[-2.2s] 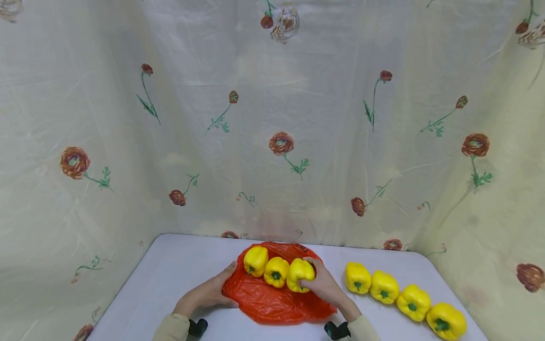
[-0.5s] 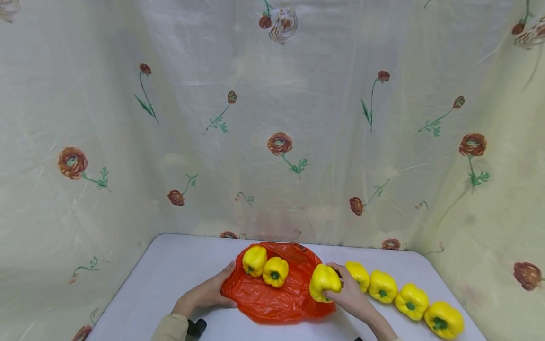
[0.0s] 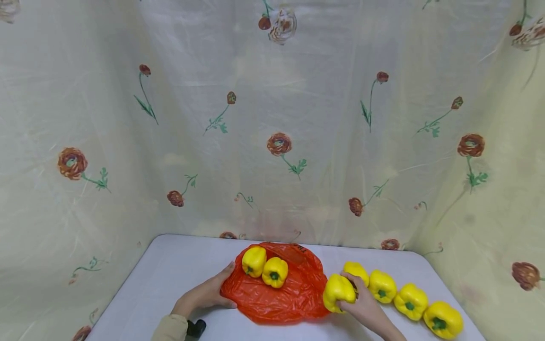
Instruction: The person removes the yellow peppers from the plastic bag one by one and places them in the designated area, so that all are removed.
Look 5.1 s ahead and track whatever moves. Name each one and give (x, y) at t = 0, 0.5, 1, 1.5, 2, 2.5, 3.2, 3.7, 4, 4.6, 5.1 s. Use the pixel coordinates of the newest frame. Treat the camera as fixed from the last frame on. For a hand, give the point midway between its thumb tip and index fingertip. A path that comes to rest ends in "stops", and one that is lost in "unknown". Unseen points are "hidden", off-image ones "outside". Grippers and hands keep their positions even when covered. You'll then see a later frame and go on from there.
yellow bell pepper: (339, 294) (352, 305) (358, 311) stops
right hand: (339, 279) (352, 290) (357, 296) (357, 297) (356, 296) (359, 290) (360, 278) (354, 271) (347, 265) (327, 256) (313, 249)

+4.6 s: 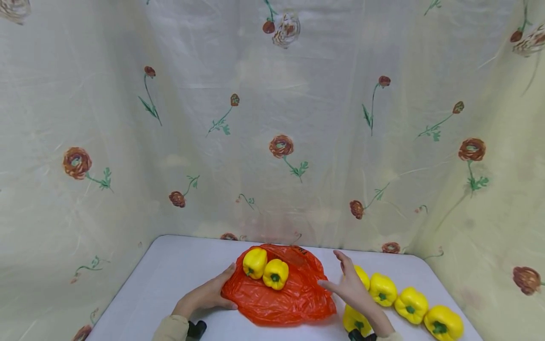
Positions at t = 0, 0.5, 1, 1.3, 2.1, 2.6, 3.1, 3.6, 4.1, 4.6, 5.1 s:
right hand: (328, 258) (314, 251) (298, 252) (292, 255) (286, 262) (284, 264) (284, 263) (284, 263) (285, 264) stops

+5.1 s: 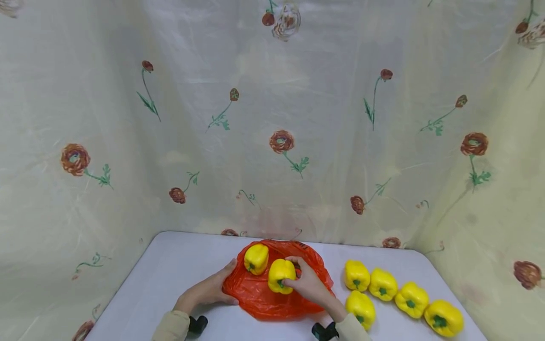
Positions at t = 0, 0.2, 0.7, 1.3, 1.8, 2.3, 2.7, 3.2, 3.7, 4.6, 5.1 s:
yellow bell pepper: (282, 277) (286, 279) (305, 287) (340, 293) (378, 291) (394, 301) (393, 308) (389, 313) stops
right hand: (288, 263) (292, 265) (309, 273) (342, 277) (377, 276) (395, 285) (392, 289) (387, 294) (384, 296) (386, 286) (389, 280)

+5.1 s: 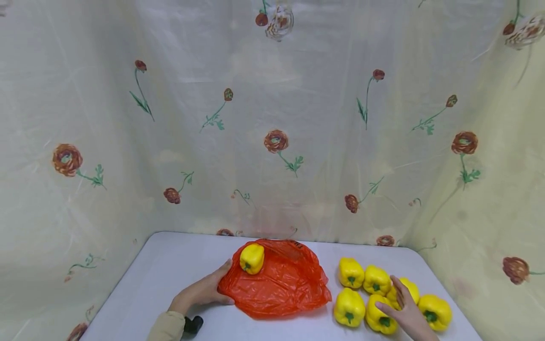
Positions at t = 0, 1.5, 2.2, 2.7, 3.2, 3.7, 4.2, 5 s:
right hand: (382, 277) (313, 250) unknown

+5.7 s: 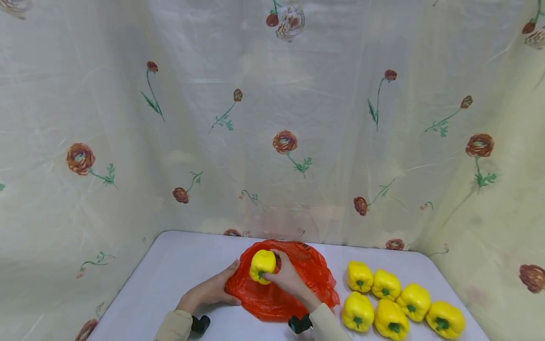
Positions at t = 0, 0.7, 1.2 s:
yellow bell pepper: (263, 267) (275, 276) (293, 290)
right hand: (273, 257) (283, 264) (298, 275)

